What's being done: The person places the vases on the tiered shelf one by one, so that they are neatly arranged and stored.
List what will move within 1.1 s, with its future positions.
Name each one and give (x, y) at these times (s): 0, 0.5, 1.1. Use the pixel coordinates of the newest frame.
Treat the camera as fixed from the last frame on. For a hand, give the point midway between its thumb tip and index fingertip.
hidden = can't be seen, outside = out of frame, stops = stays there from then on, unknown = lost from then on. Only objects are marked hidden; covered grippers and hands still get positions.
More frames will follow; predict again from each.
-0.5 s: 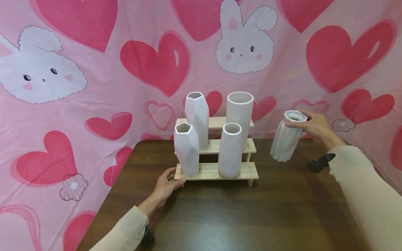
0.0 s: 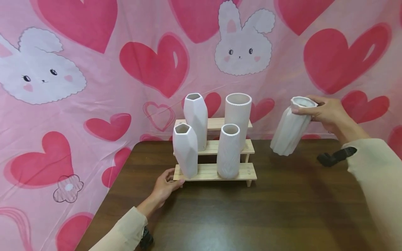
white ribbed ceramic vase: (291, 127) (289, 105) (266, 92)
right hand: (300, 102) (301, 76) (268, 63)

